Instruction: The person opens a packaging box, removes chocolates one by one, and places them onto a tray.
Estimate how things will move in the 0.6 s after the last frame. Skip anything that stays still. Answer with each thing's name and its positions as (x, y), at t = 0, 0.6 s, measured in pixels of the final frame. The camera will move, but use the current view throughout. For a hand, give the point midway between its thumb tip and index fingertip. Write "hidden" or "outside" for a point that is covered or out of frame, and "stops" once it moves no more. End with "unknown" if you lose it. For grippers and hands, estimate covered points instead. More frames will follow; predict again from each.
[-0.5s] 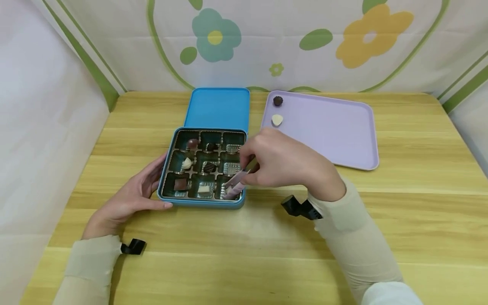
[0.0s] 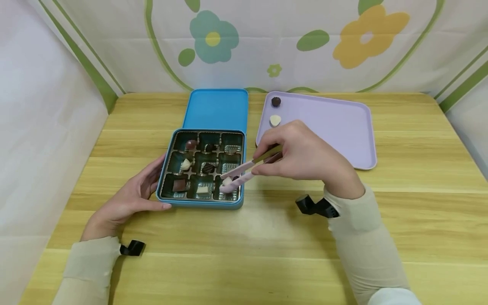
pink-tipped metal tongs: (251, 167) (270, 142)
white heart-shaped chocolate: (227, 181) (236, 153)
right hand: (256, 171) (280, 140)

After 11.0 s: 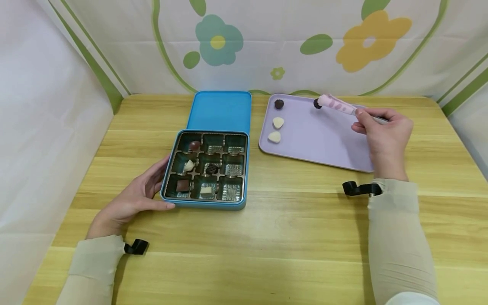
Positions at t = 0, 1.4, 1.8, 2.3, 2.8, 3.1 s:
pink-tipped metal tongs: (351, 109) (345, 106) (317, 108) (279, 121) (269, 128) (262, 132)
right hand: (360, 109) (355, 105) (327, 108) (290, 121) (279, 128) (272, 132)

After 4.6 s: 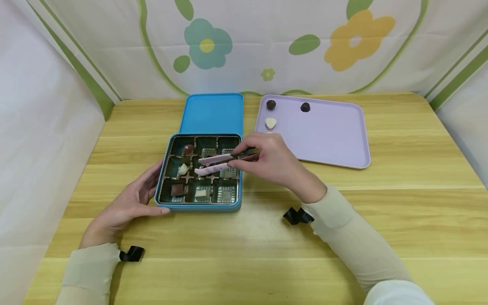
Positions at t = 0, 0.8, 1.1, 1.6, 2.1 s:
pink-tipped metal tongs: (226, 162) (215, 163) (216, 162) (220, 163) (228, 157)
right hand: (231, 162) (215, 163) (216, 163) (225, 163) (234, 157)

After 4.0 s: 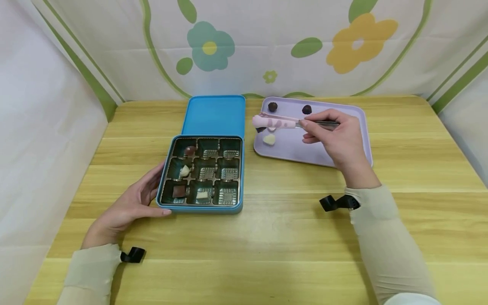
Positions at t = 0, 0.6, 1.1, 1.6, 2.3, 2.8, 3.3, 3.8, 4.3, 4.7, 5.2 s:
pink-tipped metal tongs: (294, 123) (338, 122) (340, 125) (334, 126) (341, 121) (327, 119) (304, 127) (286, 137) (271, 146) (248, 165) (232, 181)
dark square chocolate: (261, 129) (304, 124) (312, 127) (308, 127) stops
right hand: (303, 121) (349, 120) (351, 124) (345, 125) (352, 120) (336, 119) (314, 127) (293, 137) (279, 148) (257, 167) (236, 184)

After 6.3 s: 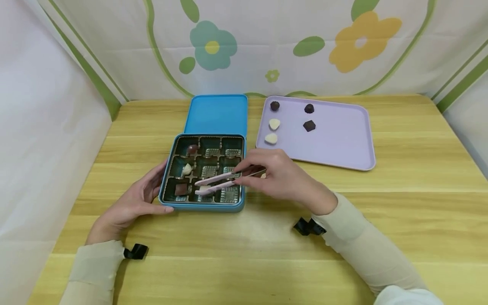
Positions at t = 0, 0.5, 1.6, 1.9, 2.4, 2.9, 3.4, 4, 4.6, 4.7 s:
pink-tipped metal tongs: (230, 179) (258, 158) (343, 140) (348, 143) (353, 140) (353, 139) (340, 133) (329, 129) (306, 127) (296, 128)
white square chocolate: (204, 189) (220, 173) (304, 145) (310, 146) stops
right hand: (236, 180) (268, 156) (353, 139) (360, 141) (365, 139) (366, 137) (353, 133) (342, 129) (316, 128) (305, 128)

